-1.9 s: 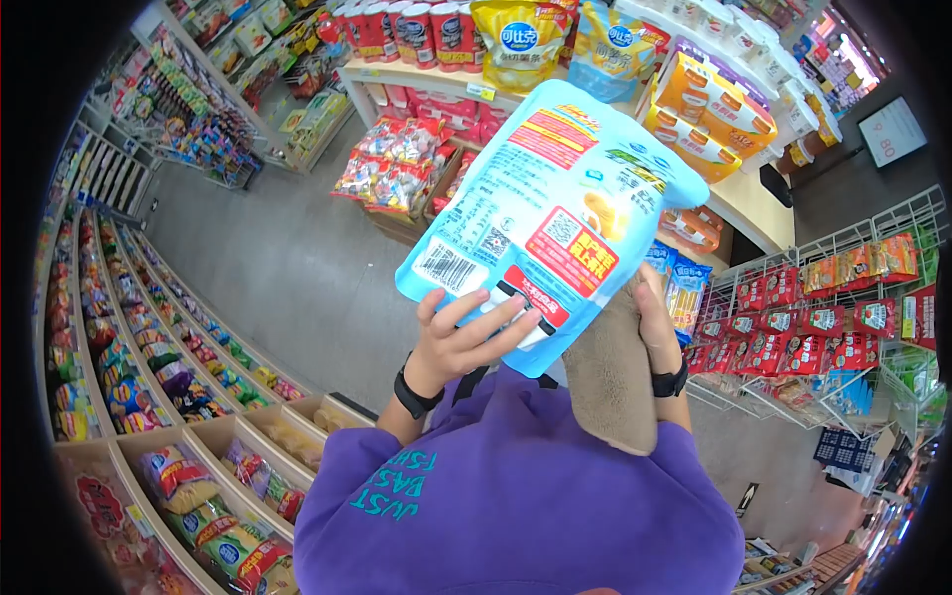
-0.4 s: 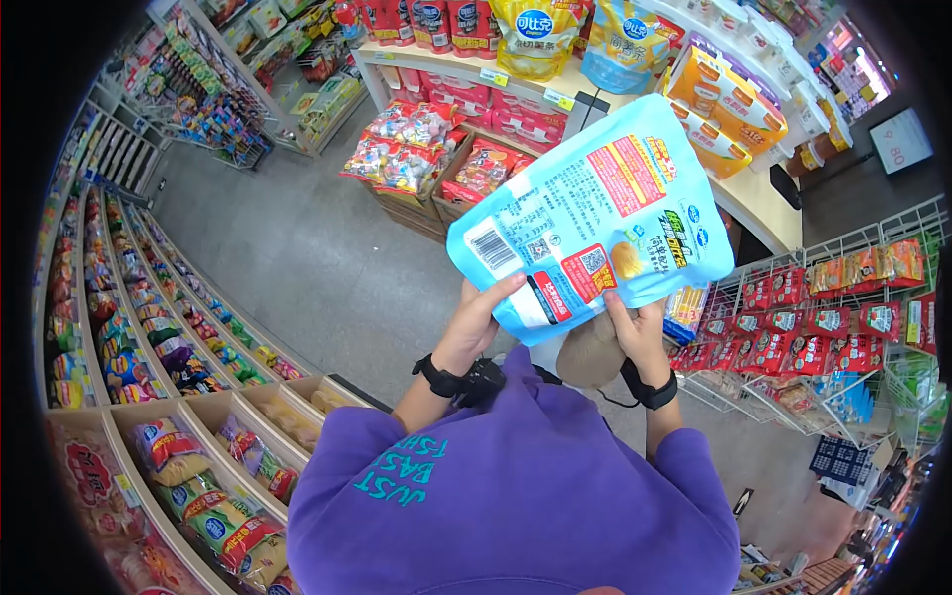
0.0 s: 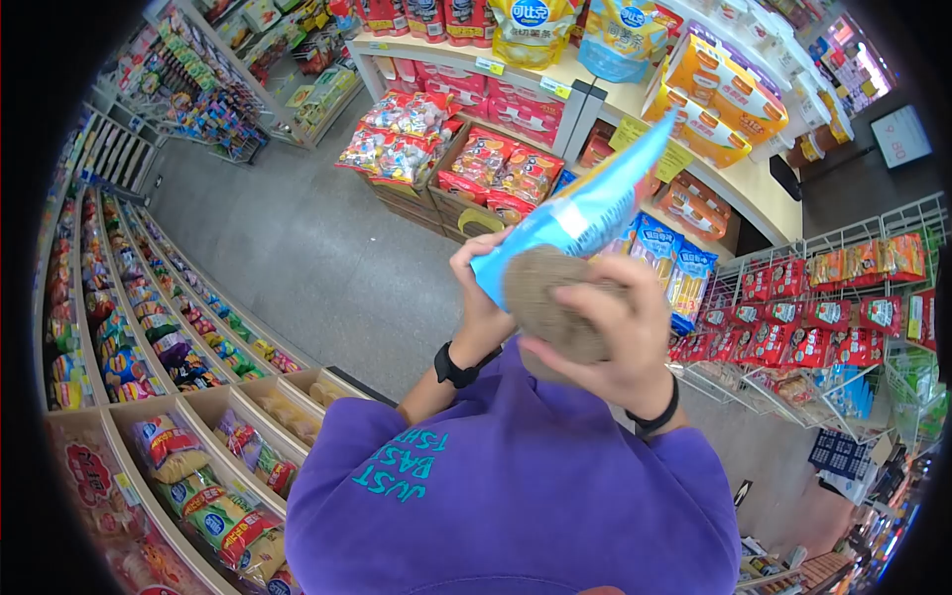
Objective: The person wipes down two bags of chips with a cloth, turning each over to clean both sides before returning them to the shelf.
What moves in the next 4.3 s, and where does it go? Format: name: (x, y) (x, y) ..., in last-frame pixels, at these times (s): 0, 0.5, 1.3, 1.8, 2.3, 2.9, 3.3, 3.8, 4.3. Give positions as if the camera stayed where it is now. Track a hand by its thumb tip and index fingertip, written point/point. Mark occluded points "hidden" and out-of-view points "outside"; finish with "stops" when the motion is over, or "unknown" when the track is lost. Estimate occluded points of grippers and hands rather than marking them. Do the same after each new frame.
light blue chip bag: (577, 216) (549, 222) (522, 204) (516, 210) (509, 201) (505, 193) (505, 217) (564, 254) (566, 235)
brown cleaning cloth: (553, 305) (663, 214) (646, 184) (638, 200) (651, 202) (665, 205) (672, 218) (679, 267) (713, 293)
left hand: (539, 278)/(483, 244) (526, 294)/(461, 267) (498, 297)/(468, 252) (481, 284)/(464, 243) (463, 272)/(468, 242) (460, 294)/(457, 258) (443, 320)/(431, 275) (489, 349)/(480, 346) (485, 318)/(496, 329)
right hand: (552, 335)/(575, 287) (671, 225)/(677, 190) (652, 137)/(655, 105) (648, 159)/(653, 128) (659, 180)/(671, 154) (674, 180)/(679, 145) (670, 175)/(659, 140) (667, 188)/(661, 156) (691, 220)/(689, 219)

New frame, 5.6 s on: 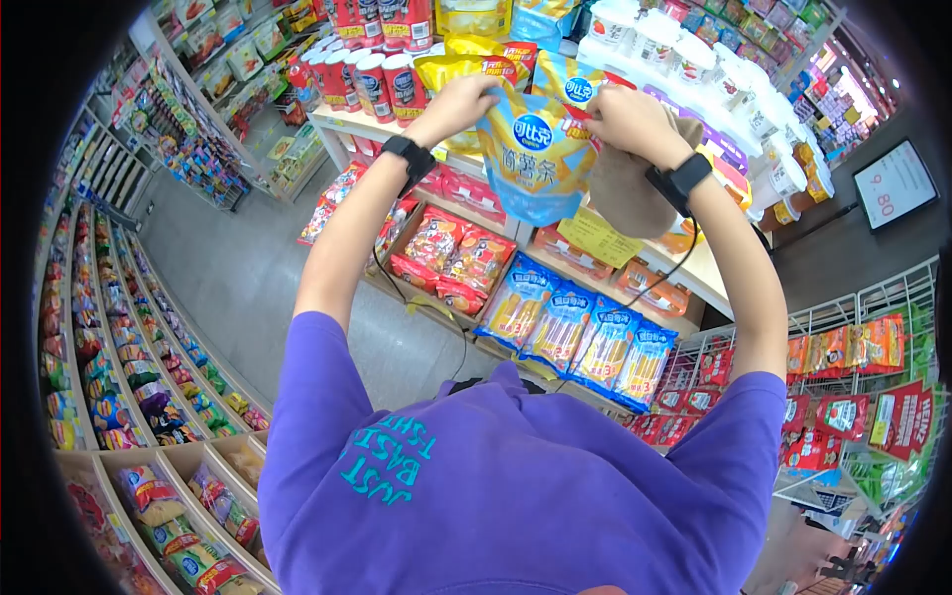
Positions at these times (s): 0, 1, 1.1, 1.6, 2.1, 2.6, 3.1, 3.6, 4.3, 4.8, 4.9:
light blue chip bag: (535, 156) (553, 123) stops
brown cleaning cloth: (637, 186) (611, 166) (613, 178) (682, 212) (664, 265) (688, 230) (539, 249) (558, 233) (406, 321) (327, 438) (343, 405)
yellow chip bag: (458, 92) (458, 92) (458, 92) (471, 102) (452, 107) (444, 138) (488, 266) (498, 219) (435, 279) (439, 314) (403, 333)
left hand: (495, 98)/(496, 88) (498, 97)/(505, 71) (488, 92)/(493, 68) (453, 73)/(460, 53) (424, 78)/(420, 68) (434, 101)/(436, 88) (489, 208)/(491, 192) (464, 296)/(455, 241) (394, 367)/(395, 343) (384, 422)/(373, 390) (375, 432)/(362, 399)
right hand: (595, 124)/(599, 120) (507, 225)/(520, 211) (499, 242)/(506, 227) (575, 274)/(591, 257) (570, 329)/(572, 313) (601, 295)/(599, 275) (524, 191)/(524, 183) (564, 156)/(566, 150) (431, 307)/(479, 266) (358, 430)/(319, 409) (377, 379)/(330, 354)

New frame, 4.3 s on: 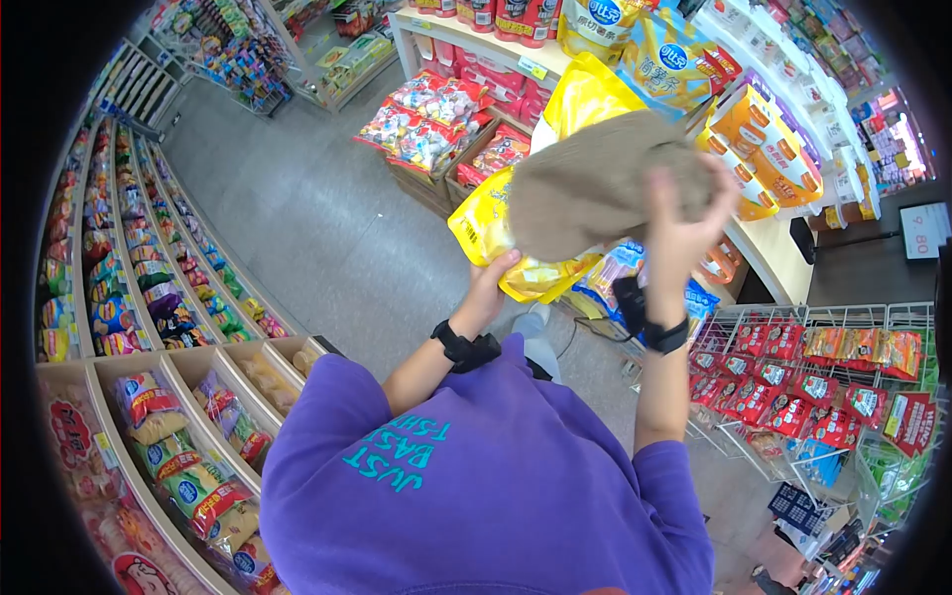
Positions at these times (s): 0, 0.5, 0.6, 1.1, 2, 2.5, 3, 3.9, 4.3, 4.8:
brown cleaning cloth: (595, 186) (455, 313) (497, 268) (548, 218) (487, 284) (464, 314) (426, 327) (483, 298) (598, 247) (567, 316)
yellow chip bag: (547, 178) (541, 221) (495, 235) (495, 243) (486, 219) (456, 221) (416, 228) (439, 254) (455, 260) (509, 255)
left hand: (511, 253)/(509, 230) (487, 313)/(475, 277) (474, 325)/(460, 286) (473, 322)/(448, 280) (453, 304)/(407, 275) (432, 320)/(387, 291) (417, 315)/(389, 291) (414, 339)/(399, 309) (410, 339)/(401, 307) (443, 320)/(455, 288)
right hand: (640, 174)/(685, 153) (496, 306)/(466, 269) (549, 242)/(517, 195) (580, 201)/(562, 176) (457, 322)/(519, 233) (438, 332)/(483, 253) (436, 337)/(422, 302) (503, 287)/(472, 276) (617, 265)/(612, 233) (573, 336)/(557, 319)

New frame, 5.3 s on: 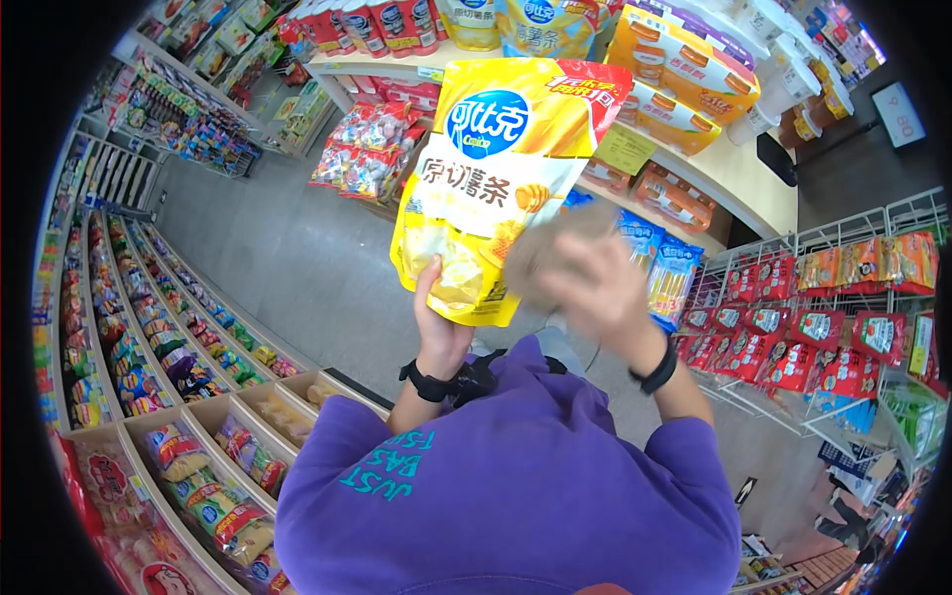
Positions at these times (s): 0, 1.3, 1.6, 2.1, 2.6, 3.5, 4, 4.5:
brown cleaning cloth: (553, 256) (735, 191) (695, 230) (660, 281) (671, 284) (666, 271) (678, 196) (712, 151)
yellow chip bag: (488, 181) (620, 202) (646, 170) (647, 172) (658, 177) (661, 162) (646, 165) (622, 195)
left hand: (435, 262)/(450, 235) (554, 274)/(532, 235) (596, 242)/(589, 222) (610, 249)/(639, 257) (616, 257)/(646, 277) (596, 197)/(587, 182) (591, 230)/(574, 197) (608, 242)/(543, 193)
right hand: (572, 287)/(554, 276) (749, 190)/(744, 165) (708, 217)/(710, 197) (674, 217)/(662, 198) (681, 223)/(669, 206) (676, 246)/(678, 225) (668, 233)/(658, 203) (706, 183)/(696, 158)

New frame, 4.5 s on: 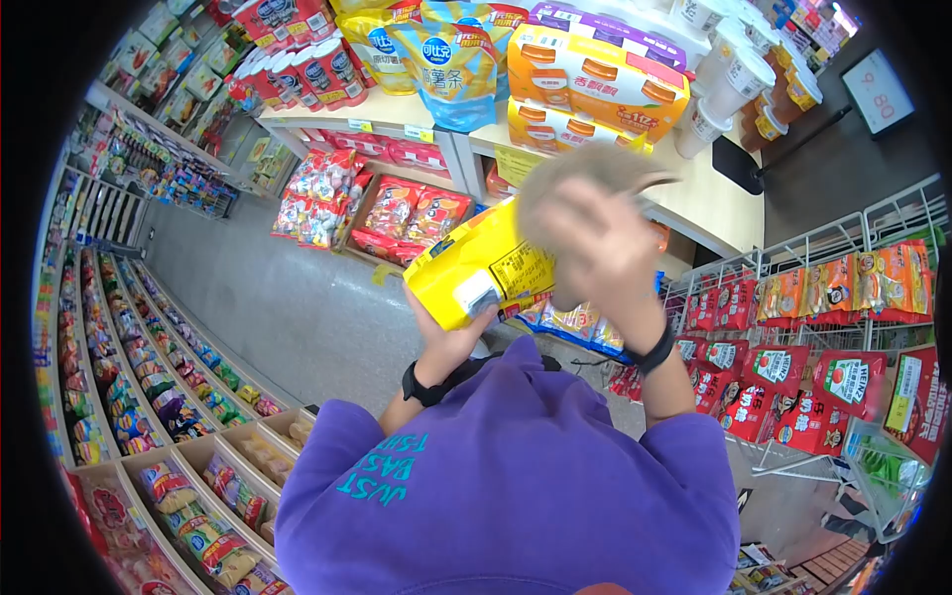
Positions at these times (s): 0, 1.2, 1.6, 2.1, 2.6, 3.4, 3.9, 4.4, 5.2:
brown cleaning cloth: (580, 201) (657, 202) (582, 261) (690, 195) (668, 329) (565, 314) (570, 308) (615, 304) (601, 304)
yellow chip bag: (506, 256) (528, 190) (541, 200) (549, 211) (555, 250) (568, 242) (601, 231) (530, 252) (529, 260)
left hand: (490, 311)/(420, 267) (458, 255)/(468, 230) (457, 253)/(485, 235) (442, 290)/(452, 257) (444, 283)/(446, 254) (485, 287)/(475, 240) (541, 299)/(538, 260) (483, 207)/(487, 204) (455, 228)/(457, 207)
right hand: (578, 242)/(554, 217) (621, 236)/(617, 205) (571, 305)/(556, 283) (682, 196)/(684, 165) (658, 304)/(643, 260) (591, 228)/(579, 232) (606, 229)/(594, 232) (602, 257)/(609, 243) (611, 229)/(603, 215)

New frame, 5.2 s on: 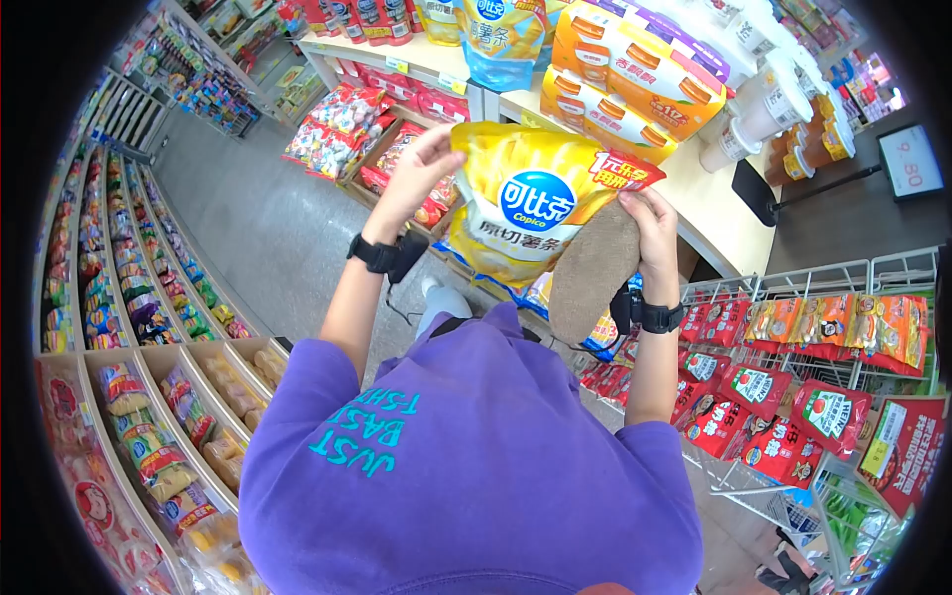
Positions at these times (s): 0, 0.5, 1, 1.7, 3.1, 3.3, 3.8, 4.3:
brown cleaning cloth: (595, 271) (587, 292) (464, 249) (321, 156) (373, 40) (379, 0) outside outside
yellow chip bag: (533, 208) (531, 230) (424, 216) (318, 132) (351, 40) outside outside outside
yellow chip bag: (437, 19) (437, 19) (437, 19) (437, 19) (343, 19) (291, 53) (265, 92) (265, 101)
left hand: (467, 159)/(474, 142) (476, 214)/(478, 214) (377, 206)/(381, 196) (294, 131)/(305, 117) outside (262, 17)/(261, 16) (227, 63)/(226, 64) (230, 71)/(231, 71)
right hand: (621, 198)/(616, 184) (606, 225)/(602, 217) (471, 199)/(472, 196) (338, 119)/(342, 111) (386, 2)/(398, 7) outside outside outside

